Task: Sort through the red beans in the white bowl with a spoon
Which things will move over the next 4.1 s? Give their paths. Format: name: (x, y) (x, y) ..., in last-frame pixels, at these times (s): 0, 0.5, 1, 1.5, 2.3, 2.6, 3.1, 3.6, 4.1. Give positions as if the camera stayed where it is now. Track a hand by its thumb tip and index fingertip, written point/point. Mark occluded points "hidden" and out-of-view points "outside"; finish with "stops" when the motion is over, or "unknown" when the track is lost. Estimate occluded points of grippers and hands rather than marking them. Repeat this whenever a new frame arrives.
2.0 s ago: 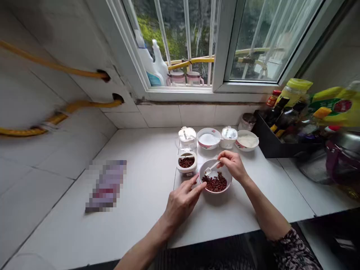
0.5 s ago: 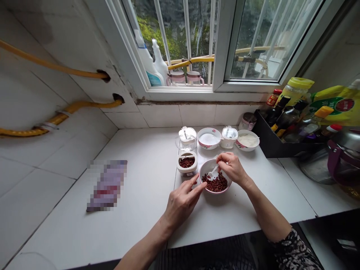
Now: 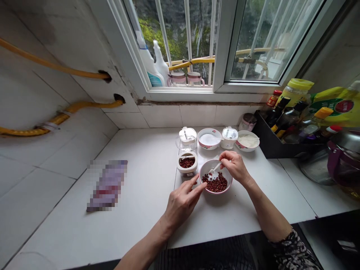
small white plastic spoon: (215, 169) (215, 169) (215, 165) (194, 154) (212, 169) (214, 168) (214, 166) (195, 159) (216, 167)
right hand: (223, 160)/(220, 163) (223, 160)/(220, 161) (224, 158)/(221, 158) (207, 153)/(205, 153) (217, 163)/(214, 167) (222, 160)/(219, 162) (223, 158)/(220, 159) (205, 160)/(201, 162) (222, 161)/(218, 164)

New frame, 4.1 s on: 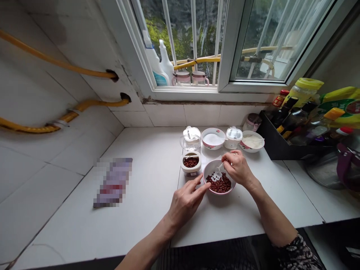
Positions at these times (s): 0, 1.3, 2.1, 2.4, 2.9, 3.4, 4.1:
small white plastic spoon: (220, 167) (207, 155) (197, 162) (199, 160) (229, 164) (221, 169) (221, 169)
right hand: (225, 161)/(222, 165) (220, 151)/(218, 152) (209, 161)/(200, 165) (212, 159)/(207, 160) (232, 160)/(229, 165) (226, 161)/(221, 166) (227, 159)/(224, 164)

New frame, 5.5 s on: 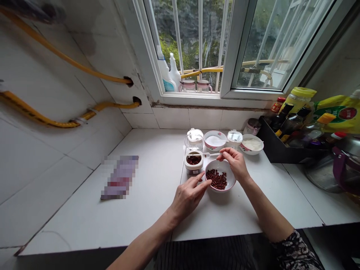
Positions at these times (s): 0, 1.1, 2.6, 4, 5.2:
small white plastic spoon: (210, 154) (216, 168) (220, 165) (217, 168) (218, 166)
right hand: (222, 152)/(220, 152) (224, 160)/(221, 163) (226, 158)/(223, 162) (223, 162)/(220, 164) (225, 159)/(222, 161)

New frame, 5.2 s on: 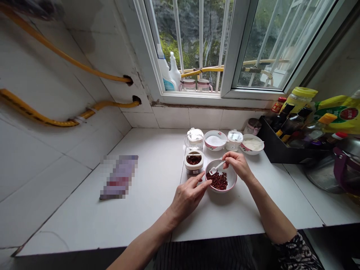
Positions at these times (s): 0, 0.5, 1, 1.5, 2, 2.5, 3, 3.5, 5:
small white plastic spoon: (218, 167) (202, 159) (222, 166) (216, 167) (219, 166) (219, 167) (219, 167) (216, 168) (220, 166)
right hand: (225, 159)/(223, 161) (212, 160)/(207, 161) (228, 158)/(225, 162) (223, 161)/(219, 165) (227, 160)/(223, 161) (226, 160)/(222, 162) (226, 160)/(222, 162) (223, 162)/(219, 164) (224, 161)/(221, 165)

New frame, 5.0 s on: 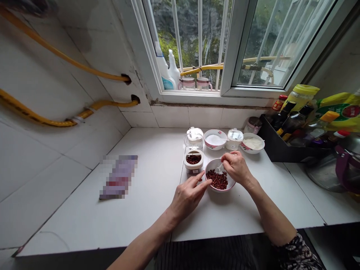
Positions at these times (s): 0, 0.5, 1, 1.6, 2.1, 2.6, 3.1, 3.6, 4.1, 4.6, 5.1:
small white plastic spoon: (220, 166) (220, 166) (218, 166) (205, 157) (221, 164) (217, 167) (218, 167) (218, 166) (217, 167) (214, 160) (214, 157)
right hand: (225, 161)/(221, 165) (227, 159)/(223, 163) (227, 158)/(223, 160) (218, 157)/(213, 156) (228, 157)/(224, 160) (224, 160)/(220, 163) (225, 159)/(221, 163) (225, 160)/(220, 163) (225, 160)/(221, 162) (224, 153)/(222, 154) (225, 155)/(220, 156)

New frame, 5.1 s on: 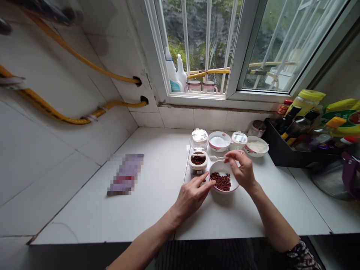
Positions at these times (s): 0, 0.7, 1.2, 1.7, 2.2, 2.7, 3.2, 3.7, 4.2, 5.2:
small white plastic spoon: (218, 158) (224, 169) (222, 169) (222, 167) (223, 167) (221, 168) (213, 156) (227, 165) (223, 166) (220, 171)
right hand: (229, 157)/(224, 158) (231, 161)/(227, 165) (230, 162)/(226, 164) (231, 161)/(227, 162) (231, 161)/(227, 162) (230, 161)/(226, 163) (224, 157)/(220, 156) (232, 160)/(229, 163) (231, 161)/(227, 164) (227, 165)/(223, 168)

